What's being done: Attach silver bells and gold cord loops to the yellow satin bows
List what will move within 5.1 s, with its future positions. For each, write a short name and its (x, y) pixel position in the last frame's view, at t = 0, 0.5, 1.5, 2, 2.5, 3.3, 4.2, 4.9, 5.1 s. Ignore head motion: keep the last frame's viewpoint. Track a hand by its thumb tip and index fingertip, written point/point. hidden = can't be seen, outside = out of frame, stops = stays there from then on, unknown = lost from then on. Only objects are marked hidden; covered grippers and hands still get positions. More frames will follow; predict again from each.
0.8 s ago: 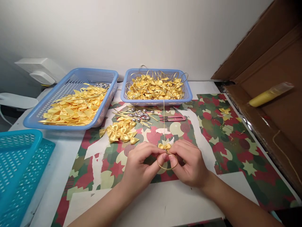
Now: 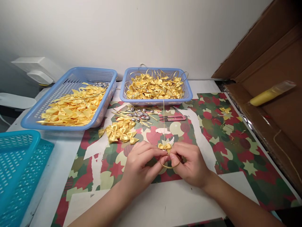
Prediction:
left hand: (166, 157)/(167, 157) (161, 148)/(161, 148) (162, 150)/(161, 146) (167, 152)/(167, 153) (163, 151)/(167, 150) (167, 152)/(167, 151) (165, 152)/(164, 156) (165, 149)/(163, 153) (158, 143)/(157, 147)
right hand: (172, 153)/(176, 165) (174, 147)/(177, 156) (172, 147)/(173, 159) (172, 149)/(169, 158) (171, 149)/(170, 160) (171, 149)/(169, 158) (169, 156)/(165, 159) (177, 146)/(172, 150) (212, 150)/(202, 154)

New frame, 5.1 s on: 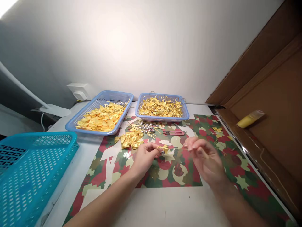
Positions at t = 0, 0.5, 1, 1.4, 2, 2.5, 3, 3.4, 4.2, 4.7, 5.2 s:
yellow satin bow with silver bell and gold cord: (164, 149) (165, 146) (168, 151) (166, 149) (165, 147) (168, 148) (164, 148) (170, 159) (164, 148) stops
left hand: (163, 149)/(161, 153) (166, 145)/(166, 148) (163, 152)/(168, 153) (167, 149)/(166, 151) (165, 148)/(163, 149) (167, 151)/(166, 149) (165, 149)/(163, 149) (171, 158)/(170, 160) (164, 148)/(162, 152) (163, 148)/(161, 151) (161, 148)/(160, 150)
right hand: (197, 148)/(192, 152) (211, 173)/(206, 182) (221, 157)/(217, 162) (212, 171)/(207, 181) (195, 164)/(193, 171) (179, 144)/(177, 148) (191, 138)/(191, 142) (177, 141)/(178, 145) (177, 139)/(174, 138) (171, 156)/(167, 158) (172, 156)/(169, 158)

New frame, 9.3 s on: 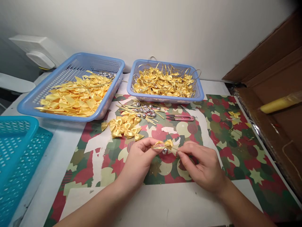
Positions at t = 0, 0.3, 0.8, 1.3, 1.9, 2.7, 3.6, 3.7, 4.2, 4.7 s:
yellow satin bow with silver bell and gold cord: (168, 146) (168, 146) (169, 146) (170, 147) (170, 147) (170, 147) (170, 152) (170, 153) (172, 147) (168, 141)
left hand: (166, 147)/(164, 150) (167, 147)/(163, 150) (167, 147)/(164, 150) (168, 145)/(164, 151) (170, 144)/(165, 152) (170, 147)/(165, 153) (169, 156)/(173, 157) (170, 156)/(174, 158) (166, 146)/(167, 150) (166, 139)/(164, 143)
right hand: (183, 152)/(179, 159) (182, 152)/(179, 160) (181, 152)/(177, 160) (182, 151)/(178, 160) (182, 149)/(175, 154) (178, 151)/(174, 153) (178, 154)/(173, 149) (179, 153)/(172, 150) (199, 165)/(192, 169) (266, 165)/(271, 168)

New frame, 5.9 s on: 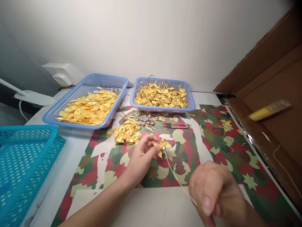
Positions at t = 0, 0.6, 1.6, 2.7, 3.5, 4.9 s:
left hand: (161, 144)/(160, 143) (164, 153)/(161, 152) (162, 155)/(162, 157) (161, 155)/(158, 160) (165, 154)/(164, 157) (160, 154)/(161, 162)
right hand: (212, 211)/(205, 214) (173, 158)/(171, 163) (174, 158)/(172, 165) (171, 157)/(170, 163) stops

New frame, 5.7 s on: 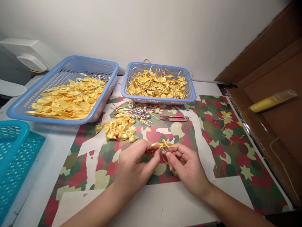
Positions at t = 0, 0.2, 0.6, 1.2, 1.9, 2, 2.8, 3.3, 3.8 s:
left hand: (156, 149)/(157, 153) (156, 148)/(157, 152) (157, 147)/(159, 151) (160, 149)/(160, 155) (157, 152)/(158, 159) (158, 152)/(158, 160) (159, 153)/(161, 163) (160, 152)/(162, 156) (162, 154)/(165, 158)

